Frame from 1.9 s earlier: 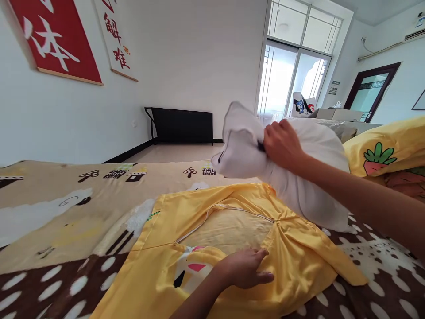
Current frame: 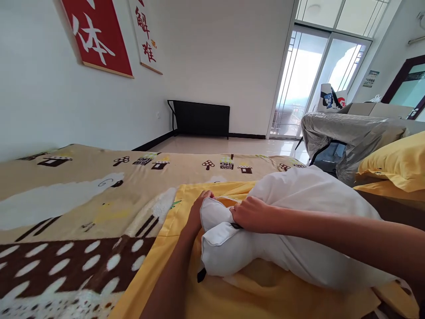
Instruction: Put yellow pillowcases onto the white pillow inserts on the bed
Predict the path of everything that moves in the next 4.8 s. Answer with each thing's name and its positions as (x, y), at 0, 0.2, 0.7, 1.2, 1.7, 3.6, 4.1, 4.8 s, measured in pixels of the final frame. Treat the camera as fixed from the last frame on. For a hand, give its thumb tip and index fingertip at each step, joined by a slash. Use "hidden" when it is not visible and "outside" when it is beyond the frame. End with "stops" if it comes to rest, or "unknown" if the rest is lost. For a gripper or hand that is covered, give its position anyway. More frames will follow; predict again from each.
white pillow insert: (305, 226) (304, 226) (309, 224) (316, 223) (313, 217) (359, 229) (343, 225) (329, 243)
yellow pillowcase with cartoon face: (242, 285) (240, 289) (247, 288) (246, 285) (242, 277) (251, 274) (257, 281) (233, 302)
left hand: (215, 199)/(213, 203) (216, 193)/(213, 196) (232, 197)/(230, 203) (228, 222)/(237, 216) (219, 220)/(220, 222) (235, 169)/(229, 178) (255, 180)/(246, 191) (238, 206)/(234, 206)
right hand: (239, 216)/(239, 219) (241, 221)/(240, 225) (240, 218)/(241, 220) (246, 210)/(246, 215) (252, 195)/(251, 198) (241, 225)/(240, 225) (247, 210)/(242, 200) (267, 200)/(266, 190)

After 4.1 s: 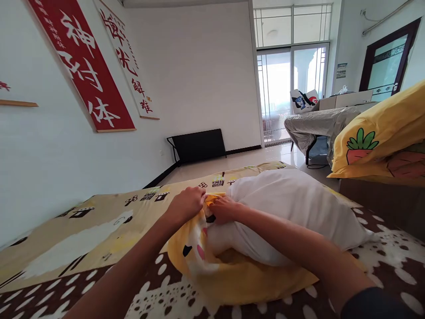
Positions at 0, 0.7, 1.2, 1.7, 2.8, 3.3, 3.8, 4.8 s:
white pillow insert: (286, 213) (277, 230) (291, 215) (288, 225) (286, 208) (284, 209) (282, 207) (280, 165)
yellow pillowcase with cartoon face: (212, 266) (189, 278) (188, 272) (198, 267) (227, 264) (229, 268) (220, 256) (232, 161)
left hand: (206, 194)/(203, 203) (197, 215)/(199, 216) (209, 184)/(209, 187) (209, 198)/(211, 198) (226, 239)/(203, 256) (239, 238)/(233, 241) (178, 229)/(173, 229) (213, 157)/(207, 149)
right hand: (215, 218)/(213, 210) (228, 206)/(231, 198) (215, 231)/(203, 219) (229, 191)/(225, 184) (238, 225)/(227, 219) (238, 243)/(230, 242) (227, 245)/(233, 247) (266, 180)/(262, 177)

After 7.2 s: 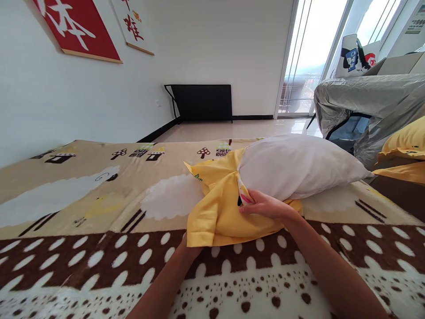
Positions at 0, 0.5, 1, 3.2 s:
yellow pillowcase with cartoon face: (229, 206) (234, 197) (236, 196) (238, 195)
right hand: (239, 210)/(245, 206) (263, 180)/(267, 186) (234, 228)/(241, 222) (230, 228)/(228, 227)

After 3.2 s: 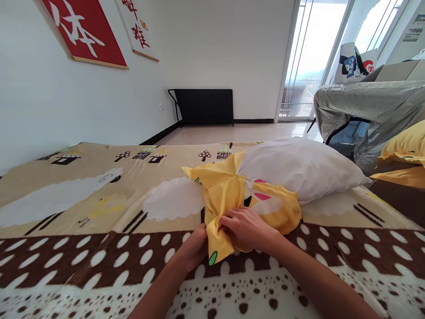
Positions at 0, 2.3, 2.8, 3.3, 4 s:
right hand: (229, 229)/(228, 229) (264, 179)/(262, 184) (224, 258)/(229, 245) (252, 253)/(253, 261) (233, 234)/(234, 228)

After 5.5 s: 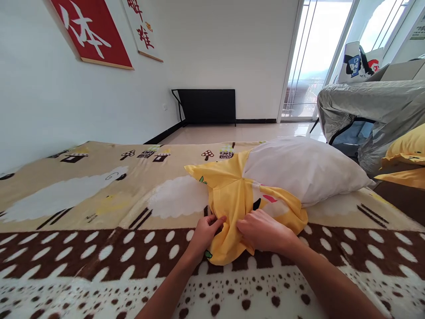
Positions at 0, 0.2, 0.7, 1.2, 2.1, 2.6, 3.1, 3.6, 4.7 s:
left hand: (228, 215)/(225, 222) (222, 210)/(222, 213) (212, 207)/(217, 205) (212, 215)/(216, 208) (233, 223)/(235, 217) (225, 227)/(223, 234) (230, 223)/(232, 218) (226, 225)/(227, 228) (215, 210)/(216, 210)
right hand: (251, 232)/(250, 236) (247, 231)/(249, 235) (254, 228)/(260, 230) (232, 213)/(235, 218) (230, 219)/(239, 223) (230, 220)/(239, 223) (228, 220)/(235, 225) (232, 217)/(236, 222) (233, 228)/(235, 221)

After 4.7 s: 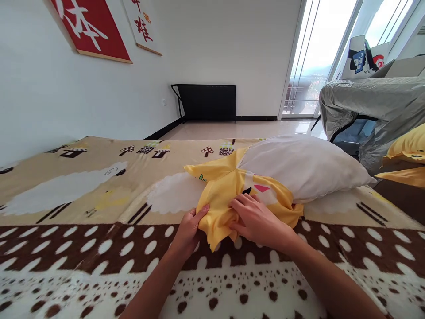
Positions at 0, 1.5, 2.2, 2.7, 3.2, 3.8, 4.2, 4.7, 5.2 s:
left hand: (213, 206)/(215, 206) (223, 216)/(226, 211) (206, 206)/(206, 209) (220, 216)/(222, 212) (222, 230)/(223, 213) (219, 216)/(219, 205) (217, 212)/(219, 206) (204, 215)/(198, 217) (219, 227)/(215, 221)
right hand: (231, 225)/(233, 218) (232, 214)/(233, 218) (251, 223)/(264, 227) (263, 224)/(272, 224) (235, 226)/(230, 226) (230, 229)/(237, 228) (242, 231)/(251, 233) (231, 217)/(236, 223) (224, 226)/(230, 229)

